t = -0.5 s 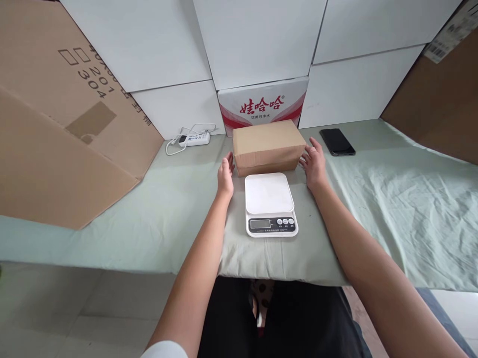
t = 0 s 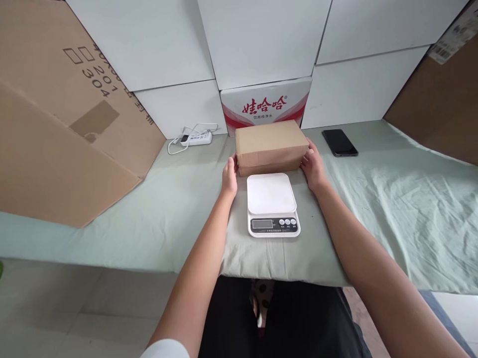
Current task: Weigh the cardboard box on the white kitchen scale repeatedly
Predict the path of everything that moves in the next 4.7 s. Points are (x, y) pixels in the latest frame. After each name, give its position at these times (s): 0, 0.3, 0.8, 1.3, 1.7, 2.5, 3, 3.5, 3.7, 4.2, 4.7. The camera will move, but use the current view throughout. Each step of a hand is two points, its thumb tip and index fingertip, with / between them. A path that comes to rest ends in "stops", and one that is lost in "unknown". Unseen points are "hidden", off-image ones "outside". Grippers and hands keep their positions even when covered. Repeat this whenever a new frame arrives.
small brown cardboard box: (270, 147) (272, 147) (272, 143) (276, 163) (277, 174) (276, 174) (276, 174) (277, 173) (276, 173) (276, 173) (280, 129)
right hand: (307, 150)/(302, 138) (302, 152)/(297, 138) (301, 157)/(304, 132) (310, 196)/(328, 149) (308, 201)/(323, 161) (334, 188)/(344, 156) (332, 187)/(324, 163) (329, 190)/(322, 164) (327, 193)/(322, 164) (305, 202)/(316, 165) (302, 166)/(332, 117)

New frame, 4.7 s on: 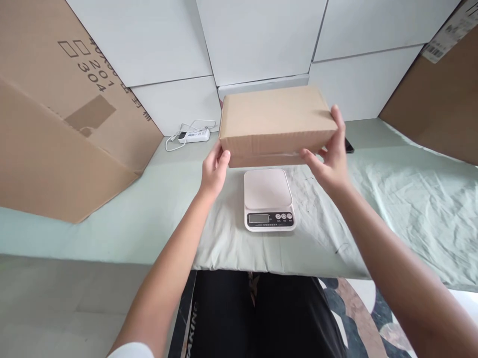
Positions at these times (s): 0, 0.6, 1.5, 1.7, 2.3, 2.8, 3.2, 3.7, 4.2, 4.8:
small brown cardboard box: (276, 125) (266, 146) (267, 146) (267, 146) (267, 145) (267, 146) (267, 145) (267, 146) (271, 137) (275, 168)
left hand: (229, 154)/(234, 145) (237, 157)/(236, 151) (228, 156)/(221, 147) (237, 161)/(231, 150) (239, 163)/(236, 151) (239, 162)/(236, 151) (239, 162)/(236, 151) (240, 163)/(237, 151) (235, 164)/(233, 153) (233, 195)/(234, 184)
right hand: (297, 161)/(326, 113) (279, 160)/(296, 133) (289, 157)/(302, 137) (287, 160)/(297, 137) (286, 163)/(299, 134) (285, 163)/(299, 134) (285, 162)/(299, 134) (284, 163)/(300, 132) (292, 165)/(317, 125) (297, 198)/(326, 162)

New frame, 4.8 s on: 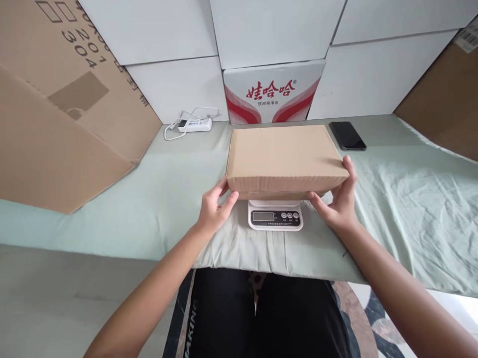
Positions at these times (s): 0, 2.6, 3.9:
small brown cardboard box: (285, 162) (276, 138) (277, 138)
right hand: (306, 196)/(343, 158) (310, 141)/(315, 123) (315, 138)/(310, 129)

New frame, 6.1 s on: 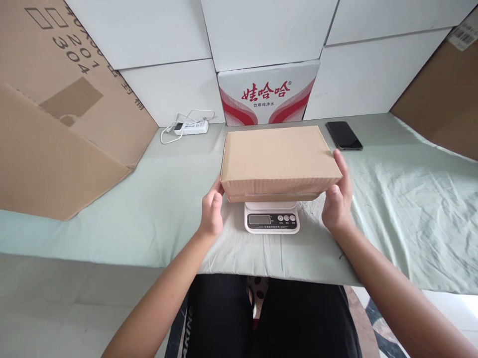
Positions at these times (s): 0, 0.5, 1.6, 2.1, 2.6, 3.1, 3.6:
small brown cardboard box: (279, 164) (274, 119) (272, 139) stops
left hand: (215, 190)/(230, 173) (208, 144)/(229, 135) (228, 144)/(240, 144) (224, 144)/(233, 141) (208, 141)/(217, 137) (209, 143)/(217, 138) (223, 144)/(237, 140)

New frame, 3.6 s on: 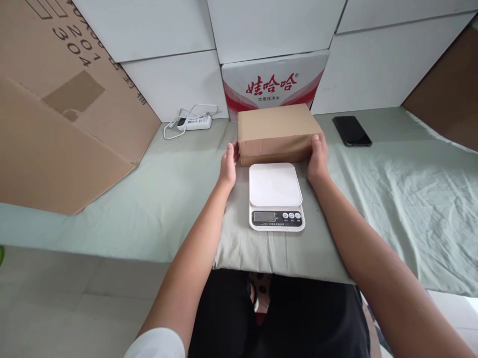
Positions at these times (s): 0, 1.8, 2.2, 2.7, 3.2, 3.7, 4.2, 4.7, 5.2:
small brown cardboard box: (279, 135) (294, 120) (283, 132) (282, 135) (282, 136) (282, 136) (286, 123) (290, 160) (289, 159)
left hand: (227, 140)/(242, 136) (213, 146)/(236, 134) (236, 140)/(249, 136) (231, 139)/(241, 135) (231, 140)/(243, 138) (233, 140)/(249, 140) (218, 151)/(239, 136) (230, 189)/(247, 174) (228, 189)/(243, 172)
right hand: (314, 136)/(307, 126) (358, 147)/(365, 96) (317, 141)/(322, 115) (318, 141)/(324, 116) (316, 143)/(322, 121) (313, 145)/(320, 121) (332, 153)/(348, 105) (331, 191)/(348, 144) (331, 192)/(346, 147)

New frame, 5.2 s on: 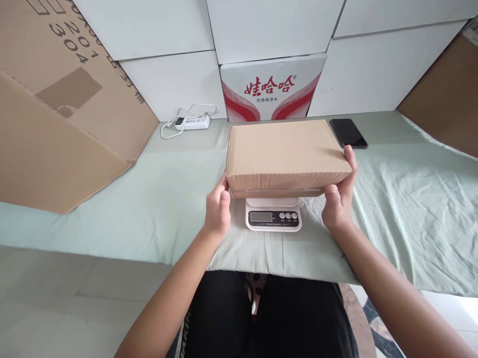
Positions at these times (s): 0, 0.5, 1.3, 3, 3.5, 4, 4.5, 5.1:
small brown cardboard box: (286, 159) (285, 160) (293, 140) (276, 137) (276, 137) (276, 136) (282, 127) (286, 162)
left hand: (224, 188)/(240, 171) (223, 188)/(243, 177) (204, 173)/(233, 155) (215, 139)/(228, 136) (219, 139)/(235, 137) unknown
right hand: (327, 192)/(342, 148) (327, 193)/(344, 150) (354, 186)/(364, 123) (316, 139)/(321, 121) unknown

